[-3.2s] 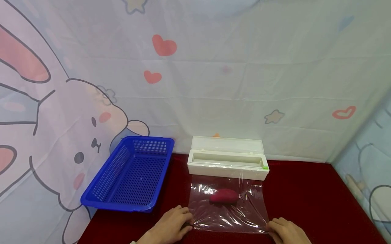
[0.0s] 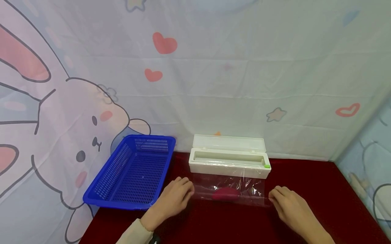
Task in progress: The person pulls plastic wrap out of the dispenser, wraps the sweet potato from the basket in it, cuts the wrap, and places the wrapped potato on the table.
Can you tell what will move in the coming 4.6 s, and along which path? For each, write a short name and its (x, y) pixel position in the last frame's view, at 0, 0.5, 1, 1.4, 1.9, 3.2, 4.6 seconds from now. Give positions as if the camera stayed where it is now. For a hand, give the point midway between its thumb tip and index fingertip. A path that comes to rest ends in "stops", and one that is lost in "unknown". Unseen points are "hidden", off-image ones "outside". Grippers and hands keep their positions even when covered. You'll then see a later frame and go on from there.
left hand: (191, 188) (191, 182) (193, 178) (194, 177) (193, 176) (194, 179) (193, 183)
right hand: (265, 196) (263, 189) (262, 185) (260, 184) (259, 183) (257, 187) (256, 192)

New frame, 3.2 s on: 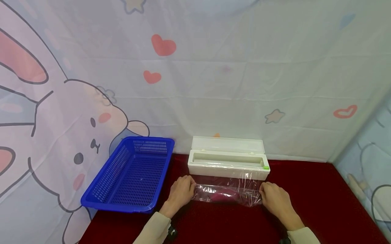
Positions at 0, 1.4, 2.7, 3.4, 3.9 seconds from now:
left hand: (193, 181) (192, 185) (197, 177) (207, 170) (212, 169)
right hand: (256, 188) (255, 193) (257, 184) (259, 175) (261, 171)

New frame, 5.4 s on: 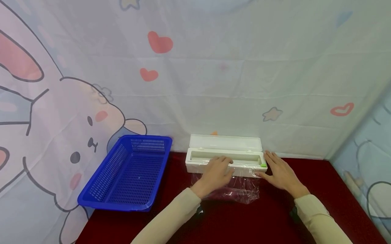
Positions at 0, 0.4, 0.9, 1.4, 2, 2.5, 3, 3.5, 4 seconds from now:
left hand: (229, 163) (234, 161) (236, 160) (241, 161) (252, 161) (257, 160) (260, 162) (258, 162) (256, 162)

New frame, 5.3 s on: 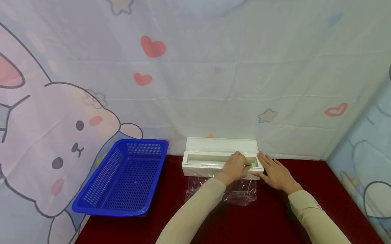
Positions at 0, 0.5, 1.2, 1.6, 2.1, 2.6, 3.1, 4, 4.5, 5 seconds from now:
green slide cutter: (250, 167) (247, 166) (236, 165) (234, 165) (228, 165) (225, 165) (221, 165) (209, 164) (206, 164) (202, 164)
left hand: (246, 163) (242, 163) (232, 162) (230, 162) (224, 161) (222, 162) (217, 162) (206, 162) (202, 163) (199, 163)

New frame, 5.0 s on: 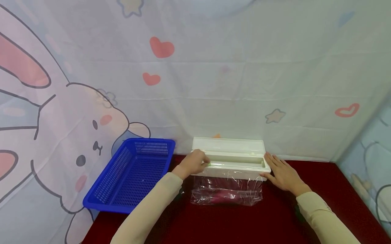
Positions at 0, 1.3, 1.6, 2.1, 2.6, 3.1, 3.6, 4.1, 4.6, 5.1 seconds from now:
green slide cutter: (208, 164) (199, 163) (198, 163) (192, 163) (192, 163) (192, 163) hidden hidden hidden hidden
left hand: (205, 162) (192, 161) (191, 160) (186, 160) (187, 160) (187, 161) (193, 160) (196, 161) stops

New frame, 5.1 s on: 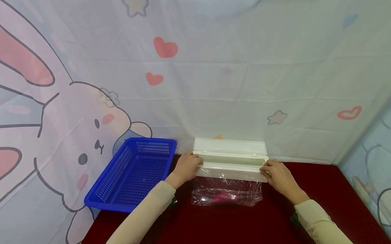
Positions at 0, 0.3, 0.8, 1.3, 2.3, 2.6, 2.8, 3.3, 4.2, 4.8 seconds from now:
left hand: (200, 163) (199, 162) (198, 162) (197, 163) (195, 166) (194, 166) (195, 166) (195, 168) (195, 177) (194, 186)
right hand: (255, 168) (256, 169) (256, 170) (258, 171) (259, 174) (260, 174) (260, 174) (262, 178) (263, 191) (264, 199)

